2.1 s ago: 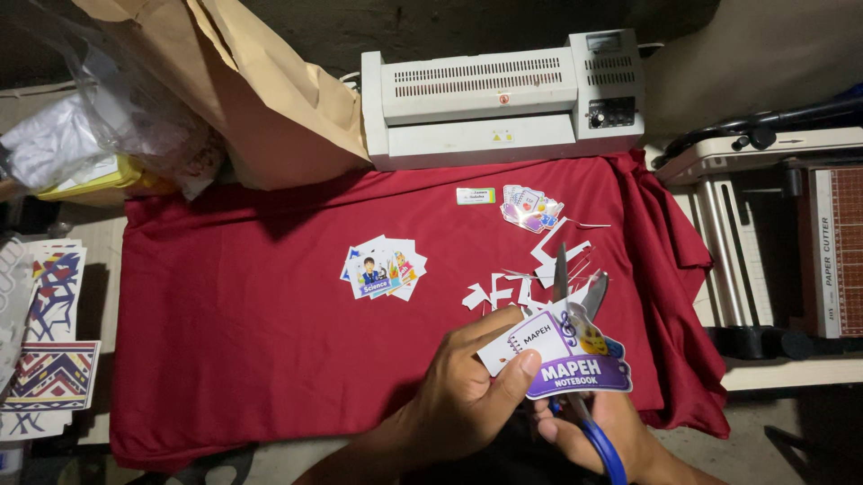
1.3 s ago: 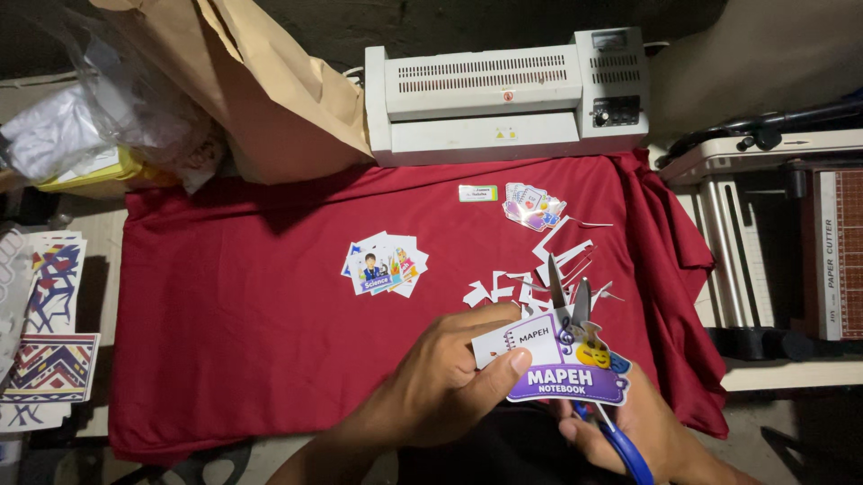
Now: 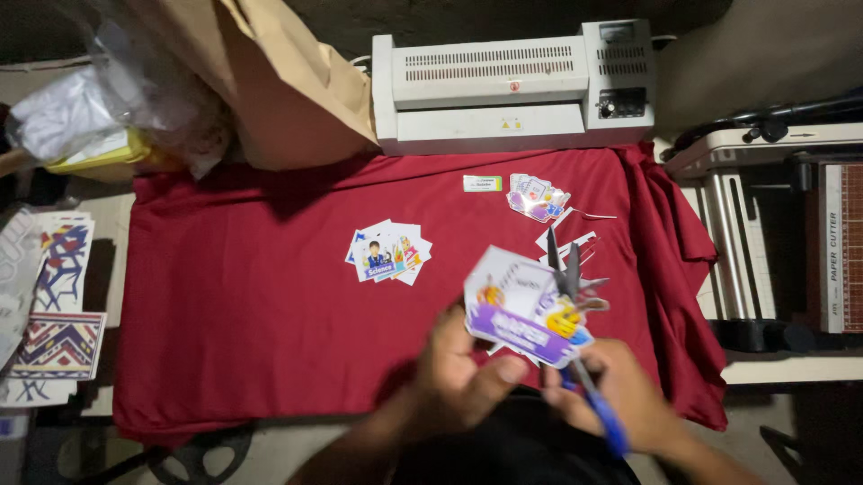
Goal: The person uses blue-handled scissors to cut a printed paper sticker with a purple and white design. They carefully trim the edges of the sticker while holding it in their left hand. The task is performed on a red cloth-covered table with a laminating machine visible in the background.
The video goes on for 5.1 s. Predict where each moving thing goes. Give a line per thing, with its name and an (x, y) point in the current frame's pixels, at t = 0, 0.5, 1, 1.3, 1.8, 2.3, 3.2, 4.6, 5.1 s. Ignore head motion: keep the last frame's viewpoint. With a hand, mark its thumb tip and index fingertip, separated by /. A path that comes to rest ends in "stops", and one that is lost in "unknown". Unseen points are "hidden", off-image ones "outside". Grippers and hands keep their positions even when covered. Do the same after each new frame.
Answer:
blue-handled scissors: (580, 361) (519, 385) (491, 437) (487, 464) (495, 463) (548, 438) (601, 413) (530, 440) (522, 421)
purple and white MAPEH notebook sticker: (526, 310) (462, 359) (407, 403) (415, 408) (422, 429) (501, 412) (598, 365) (498, 412) (483, 378)
left hand: (512, 356)/(525, 330) (458, 371)/(477, 406) (401, 428)/(427, 430) (394, 436)/(395, 433) (397, 457)/(389, 438) (476, 424)/(430, 415) (572, 386)/(557, 388) (468, 432)/(482, 423) (458, 403)/(444, 398)
right hand: (550, 399)/(559, 395) (484, 444)/(489, 416) outside/(476, 473) outside outside outside outside/(605, 463) outside outside/(521, 473)

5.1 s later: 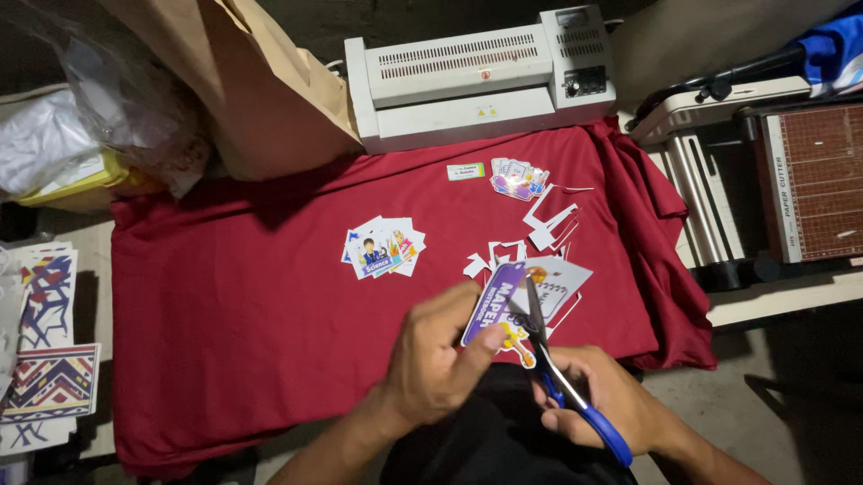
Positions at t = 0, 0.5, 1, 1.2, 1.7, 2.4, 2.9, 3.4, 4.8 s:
blue-handled scissors: (545, 358) (542, 356) (538, 346) (539, 347) (540, 347) (550, 343) (555, 348) (568, 355) (539, 344)
purple and white MAPEH notebook sticker: (519, 304) (499, 313) (511, 323) (516, 324) (517, 325) (528, 332) (523, 338) (511, 341) (481, 313)
left hand: (503, 326)/(485, 331) (489, 312)/(497, 328) (504, 322)/(523, 339) (511, 324)/(529, 343) (512, 325)/(528, 348) (515, 334)/(543, 340) (511, 338)/(533, 343) (498, 343)/(519, 330) (478, 300)/(497, 290)
right hand: (547, 427)/(551, 405) (531, 411)/(536, 391) (524, 401)/(516, 375) (519, 399)/(511, 368) (519, 397)/(515, 370) (532, 397)/(517, 363) (543, 399)/(523, 368) (561, 405)/(537, 370) (528, 402)/(531, 384)

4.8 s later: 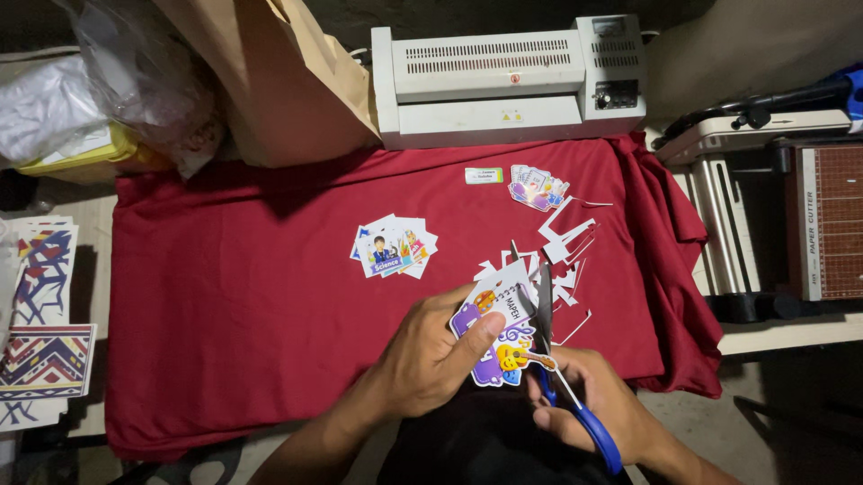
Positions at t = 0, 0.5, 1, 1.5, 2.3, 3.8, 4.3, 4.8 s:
purple and white MAPEH notebook sticker: (500, 330) (497, 330) (496, 333) (496, 338) (494, 354) (480, 341) (483, 311) (486, 314)
left hand: (500, 317)/(518, 306) (497, 318)/(511, 325) (498, 320)/(512, 326) (497, 322)/(510, 332) (500, 338)/(506, 355) (478, 322)/(462, 346) (490, 304)/(506, 309) (485, 310)/(506, 301)
right hand: (535, 420)/(538, 401) (542, 421)/(547, 407) (544, 416)/(544, 408) (533, 417)/(539, 406) (564, 422)/(566, 402) (562, 427)/(565, 407) (530, 412)/(528, 392) (524, 417)/(525, 393)

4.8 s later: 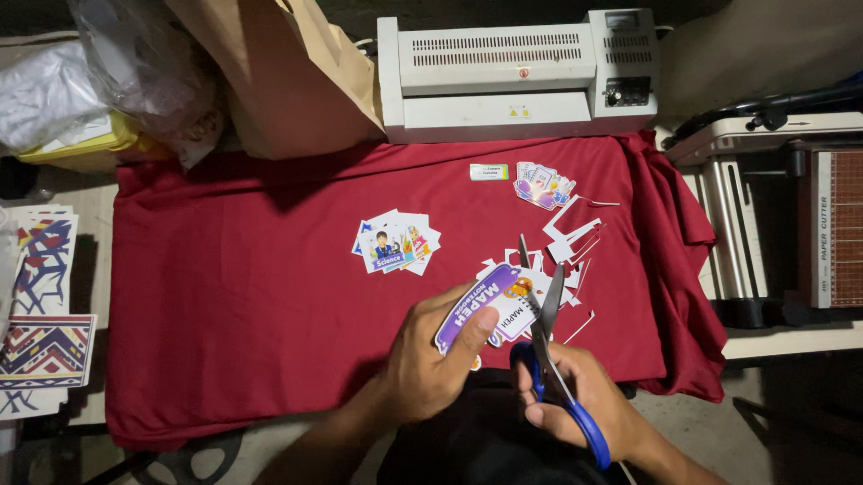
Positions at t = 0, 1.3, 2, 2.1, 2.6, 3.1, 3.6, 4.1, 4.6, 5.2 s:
blue-handled scissors: (543, 352) (559, 363) (559, 366) (562, 367) (565, 366) (559, 370) (566, 366) stops
purple and white MAPEH notebook sticker: (491, 311) (496, 319) (500, 320) (500, 322) (504, 324) (506, 327) (502, 330) stops
left hand: (491, 308)/(512, 299) (495, 316)/(500, 330) (497, 321)/(502, 327) (500, 321)/(499, 332) (504, 321)/(497, 342) (507, 328)/(513, 335) (504, 328)/(486, 346) (510, 330)/(508, 350) (508, 328)/(510, 341) (502, 331)/(506, 349)
right hand: (526, 415)/(527, 391) (570, 435)/(569, 411) (555, 431)/(557, 408) (563, 431)/(564, 408) (575, 434)/(573, 414) (557, 439)/(561, 420) (583, 435)/(588, 415) (572, 440)/(568, 412) (558, 435)/(561, 415) (583, 437)/(583, 417)

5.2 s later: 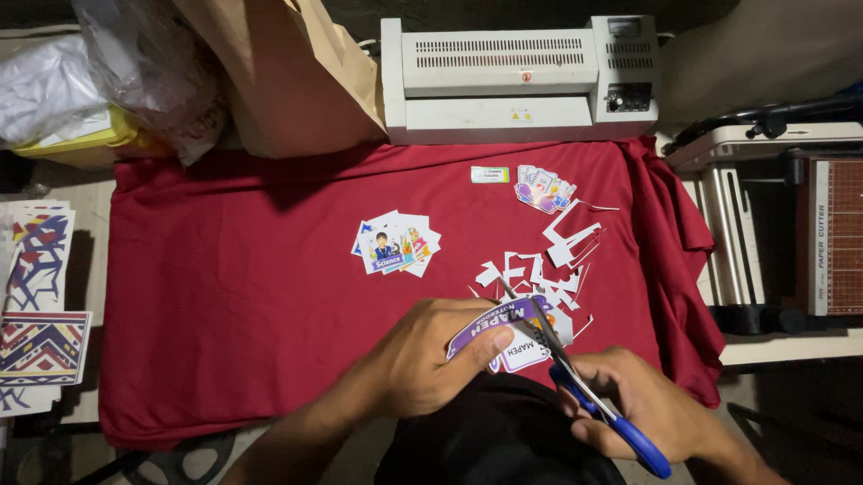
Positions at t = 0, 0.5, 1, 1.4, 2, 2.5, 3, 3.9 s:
purple and white MAPEH notebook sticker: (507, 334) (510, 332) (505, 344) (526, 359) (549, 364) (541, 358) (591, 375) (611, 368)
left hand: (505, 330)/(508, 348) (512, 336)/(524, 339) (514, 312)/(478, 330) (516, 329)/(522, 340) (532, 337)/(504, 353) (535, 314)/(522, 321) (549, 328)/(535, 342) (553, 330)/(546, 344)
right hand: (583, 437)/(582, 416) (559, 437)/(556, 411) (548, 434)/(549, 409) (543, 425)/(534, 399) (542, 415)/(537, 388) (555, 424)/(553, 403) (541, 428)/(530, 392) (535, 424)/(536, 402)

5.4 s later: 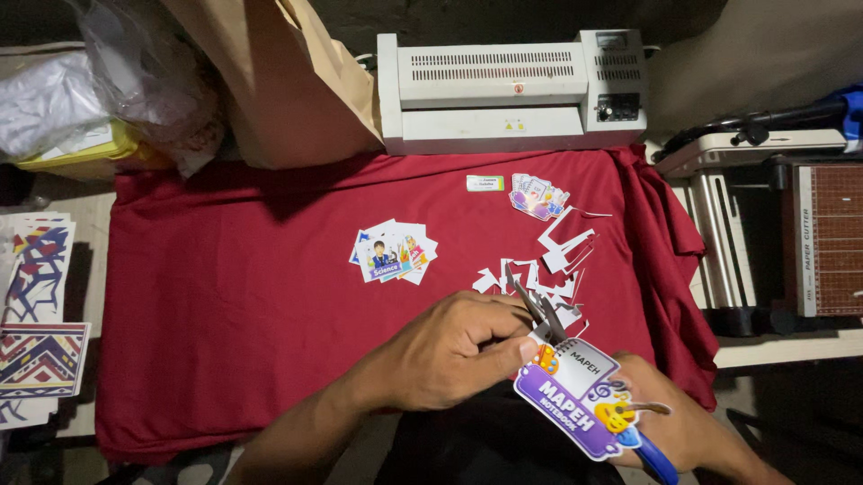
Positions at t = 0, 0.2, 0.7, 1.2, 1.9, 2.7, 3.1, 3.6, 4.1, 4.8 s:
blue-handled scissors: (581, 372) (574, 365) (557, 364) (567, 368) (556, 352) (559, 358) (562, 365) (566, 363) (569, 363) (565, 369)
purple and white MAPEH notebook sticker: (583, 395) (565, 357) (549, 377) (525, 386) (508, 330) (491, 319) (493, 319) (488, 324) (488, 327) (496, 334)
left hand: (532, 350)/(511, 366) (532, 335)/(522, 339) (533, 331)/(529, 352) (526, 333)/(530, 362) (503, 334)/(515, 343) (484, 316)/(497, 321) (490, 320)/(492, 338) (492, 316)/(474, 342) (490, 319)/(500, 326) (498, 330)/(496, 342)
right hand: (604, 453)/(598, 381) (566, 423)/(566, 387) (543, 424)/(537, 364) (562, 426)/(536, 391) (533, 403)/(539, 390) (563, 425)/(575, 413) (556, 427)/(566, 416) (577, 432)/(588, 420) (589, 436)/(599, 422) (571, 442)/(572, 424)

